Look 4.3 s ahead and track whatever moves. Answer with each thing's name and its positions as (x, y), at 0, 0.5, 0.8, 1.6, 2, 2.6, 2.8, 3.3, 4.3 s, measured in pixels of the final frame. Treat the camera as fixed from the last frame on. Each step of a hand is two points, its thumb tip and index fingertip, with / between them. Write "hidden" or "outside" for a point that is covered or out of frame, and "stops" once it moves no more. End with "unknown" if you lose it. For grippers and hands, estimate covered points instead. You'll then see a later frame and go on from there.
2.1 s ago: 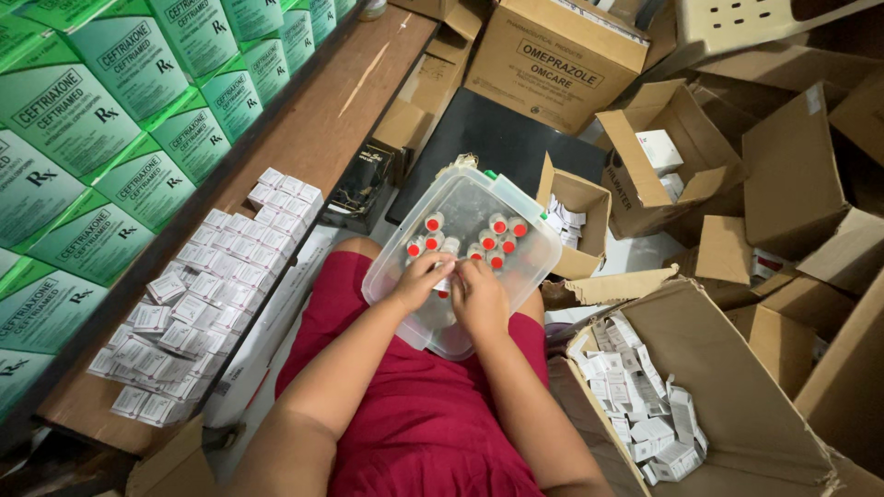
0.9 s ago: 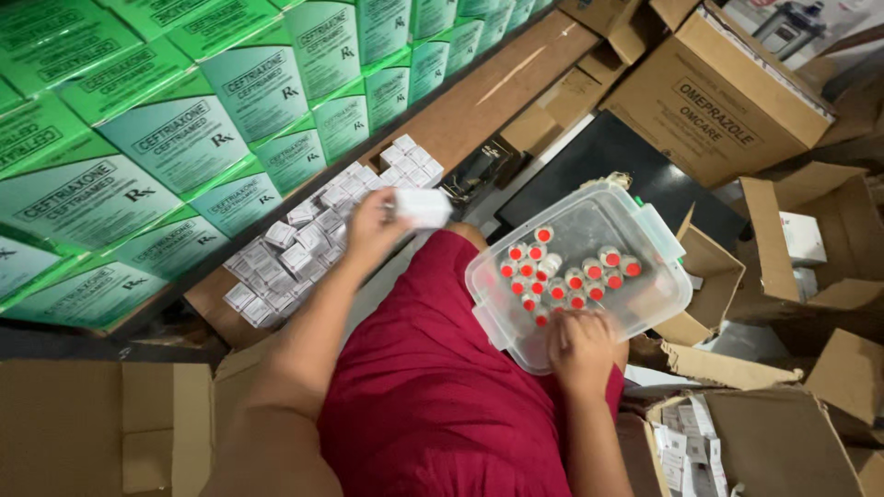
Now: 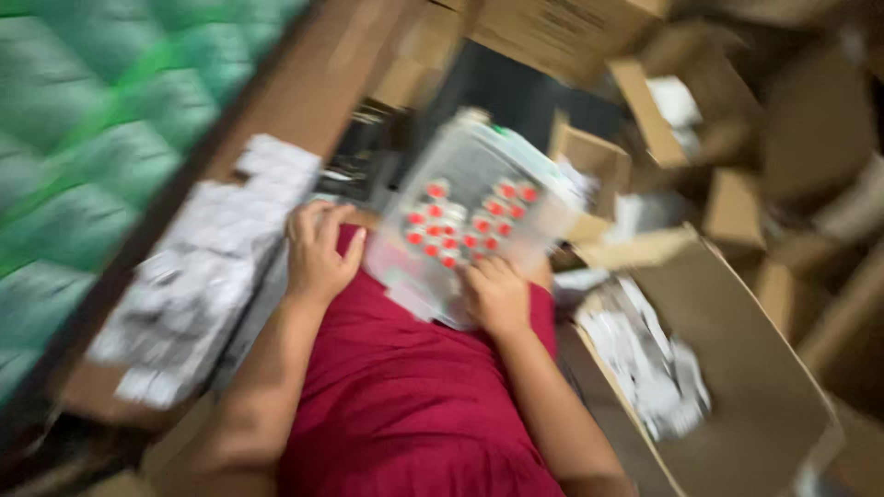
small white medicine carton: hidden hidden hidden (714, 301) (460, 246) (428, 253) (435, 257) (445, 264) (440, 257)
left hand: (357, 234)/(344, 211) (431, 250)/(435, 244) (434, 261)/(437, 253) (438, 264)/(436, 247) (416, 238)/(420, 226) (441, 273)/(421, 220) (438, 276)/(431, 228) (441, 283)/(449, 240) (439, 284)/(428, 228)
right hand: (463, 281)/(464, 275) (640, 332)/(650, 320) (655, 355)/(668, 340) (709, 317)/(717, 318) (465, 266)/(470, 251) (440, 288)/(456, 244) (439, 285)/(462, 247) (452, 274)/(470, 252) (445, 275)/(471, 241)

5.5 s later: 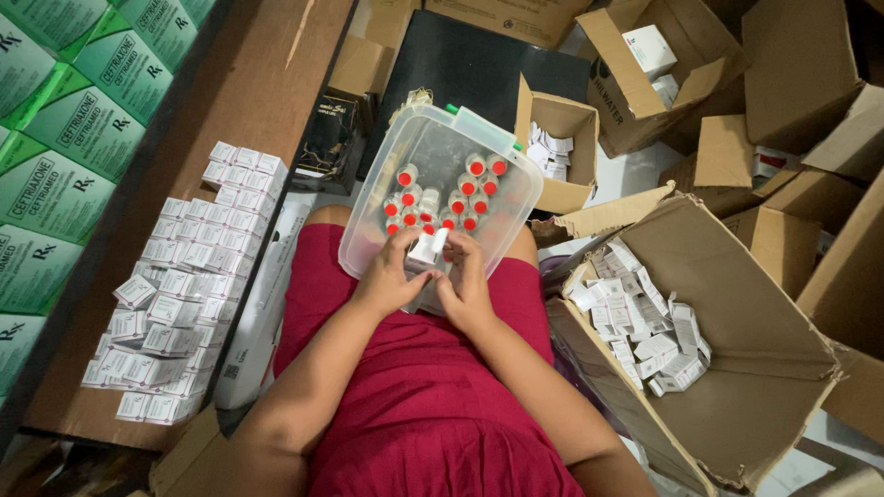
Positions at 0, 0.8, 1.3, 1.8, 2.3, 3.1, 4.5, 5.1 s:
small white medicine carton: (425, 250) (426, 262) (420, 255) (425, 247) (430, 256) (406, 233) (415, 236) (440, 265)
folded white paper leaflet: hidden hidden hidden hidden hidden (549, 127) (449, 206) (442, 242)
glass vial with red cap: hidden hidden hidden hidden hidden hidden (439, 204) (422, 231)
left hand: (434, 271)/(413, 228) (421, 271)/(425, 234) (423, 268)/(421, 235) (436, 265)/(418, 226) (446, 262)/(425, 229) (391, 224)/(399, 211) (424, 251)/(403, 214) (425, 259)/(419, 224)
right hand: (438, 273)/(448, 237) (417, 276)/(425, 246) (405, 277)/(433, 222) (594, 188)/(616, 175) (538, 151)/(540, 138) (554, 124)/(583, 119) (435, 208)/(443, 196) (443, 223)/(440, 213)

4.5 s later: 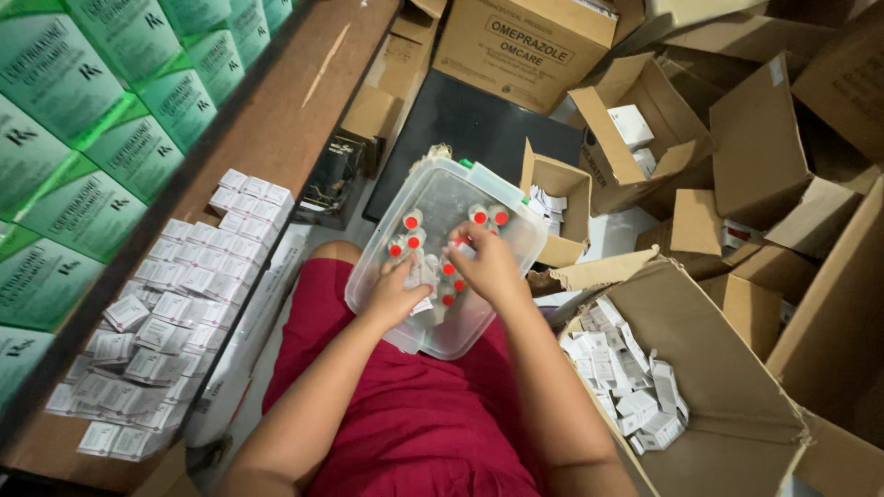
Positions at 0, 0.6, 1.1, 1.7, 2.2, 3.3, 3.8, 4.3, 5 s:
small white medicine carton: (421, 276) (446, 307) hidden hidden hidden (449, 324) (434, 296) (431, 285) (425, 274)
folded white paper leaflet: (463, 251) (452, 285) (433, 295) (423, 283) (413, 284) (471, 269) (484, 264) (488, 258) (418, 344)
glass vial with red cap: (453, 248) (433, 273) (436, 286) (429, 275) (423, 278) (479, 270) (494, 269) (505, 259) (423, 327)
left hand: (430, 291)/(412, 253) (432, 301)/(430, 266) (430, 308)/(426, 280) (422, 298)/(413, 272) (426, 294)/(398, 274) (424, 323)/(462, 308) (433, 289)/(432, 282) (430, 285)/(420, 269) (424, 280)/(419, 270)
right hand: (449, 252)/(457, 242) (455, 267)/(453, 258) (452, 267)/(441, 275) (424, 302)/(426, 266) (423, 296)/(429, 268) (461, 276)/(487, 243) (471, 274)/(499, 247) (485, 272)/(505, 244) (417, 349)/(422, 296)

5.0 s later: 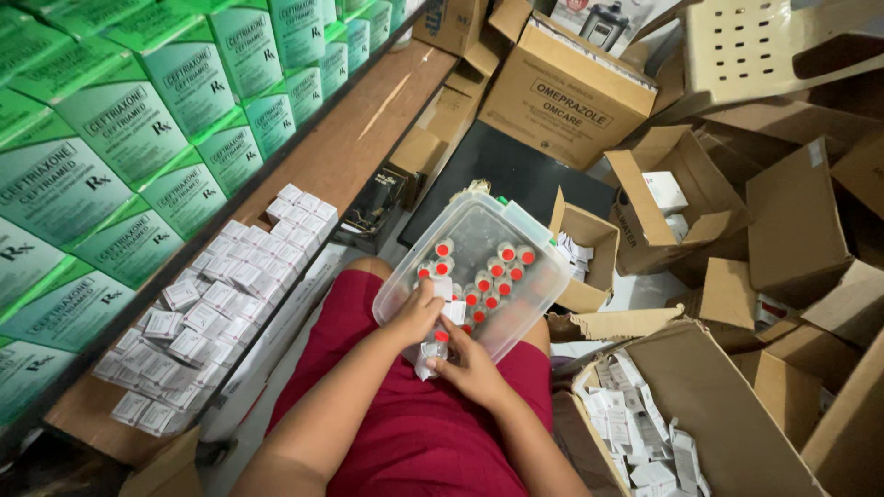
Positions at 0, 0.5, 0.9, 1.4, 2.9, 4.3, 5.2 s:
folded white paper leaflet: (431, 359) (432, 361) (445, 338) (462, 307) hidden hidden hidden
glass vial with red cap: (438, 344) (439, 346) (456, 326) (467, 300) (460, 296) hidden hidden
left hand: (442, 304)/(439, 294) (438, 302)/(437, 300) (440, 302)/(436, 286) (447, 308)/(437, 294) (453, 318)/(442, 284) (431, 289)/(430, 263) (440, 293)/(442, 279)
right hand: (430, 364)/(441, 314) (431, 367)/(441, 316) (445, 341)/(463, 297) (453, 310)/(474, 288) (463, 307)/(463, 290) (441, 327)/(452, 300) (445, 323)/(445, 306)

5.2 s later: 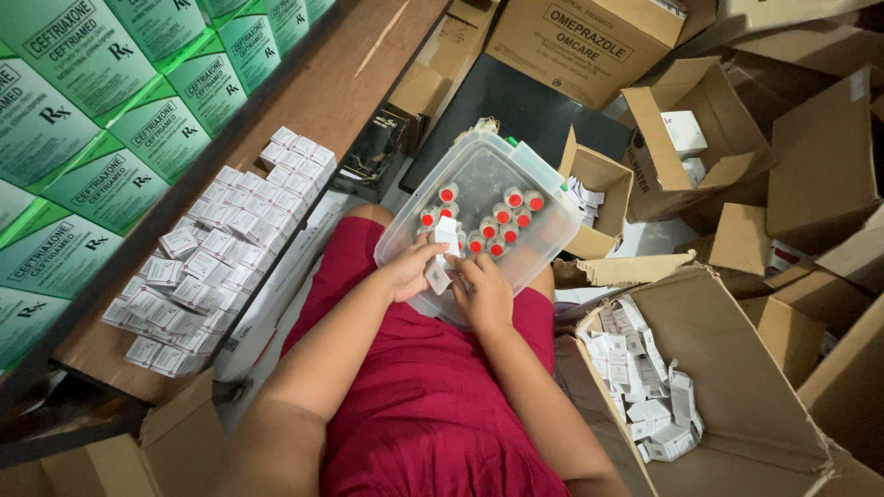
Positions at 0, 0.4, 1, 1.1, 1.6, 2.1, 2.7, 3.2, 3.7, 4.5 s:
small white medicine carton: (441, 254) (438, 249) (439, 250) (440, 251) (440, 237) (451, 256) (452, 258) (455, 259) (454, 256) (252, 174)
glass vial with red cap: hidden hidden hidden hidden (438, 233) (449, 256) (450, 259) hidden hidden hidden
left hand: (444, 246)/(446, 232) (440, 245)/(436, 224) (439, 244)/(441, 229) (441, 246)/(443, 231) (456, 259)/(433, 215) (457, 279)/(448, 237) (457, 281)/(441, 239) (455, 285)/(448, 243) (456, 277)/(447, 238) (285, 189)/(257, 155)
right hand: (450, 278)/(449, 260) (446, 283)/(449, 260) (442, 283)/(446, 259) (442, 280)/(448, 261) (466, 270)/(466, 252) (471, 276)/(463, 243) (471, 273)/(461, 242) (470, 269)/(476, 244) (452, 275)/(462, 264) (459, 281)/(459, 268)

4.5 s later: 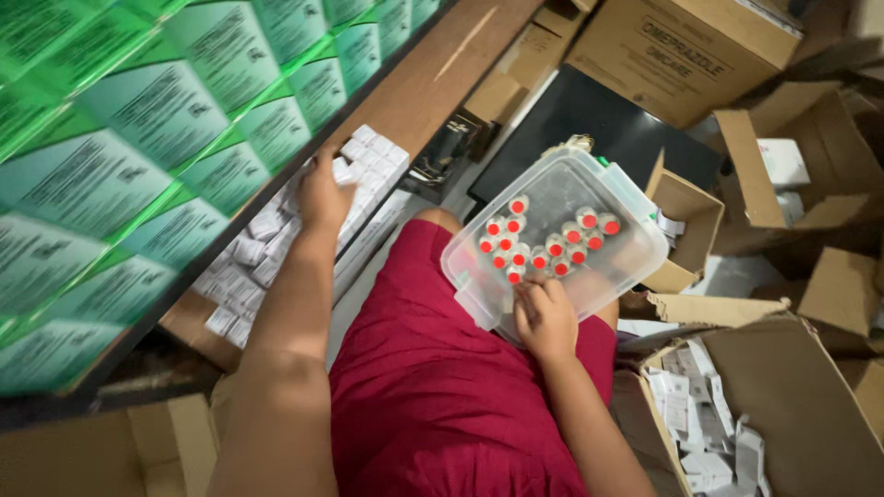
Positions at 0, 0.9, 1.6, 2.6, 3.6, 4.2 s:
small white medicine carton: (326, 168) hidden hidden hidden (344, 191) (344, 191)
small white medicine carton: hidden hidden hidden (697, 317) (543, 278) (518, 263)
left hand: (354, 185)/(333, 151) (530, 257)/(537, 237) (523, 295)/(536, 268) (528, 261)/(527, 239) (534, 288)/(539, 252) (511, 250)/(517, 234)
right hand: (517, 299)/(519, 286) (515, 314)/(522, 308) (678, 468)/(682, 449) (754, 358)/(754, 343) (536, 291)/(561, 278) (515, 309)/(536, 286)

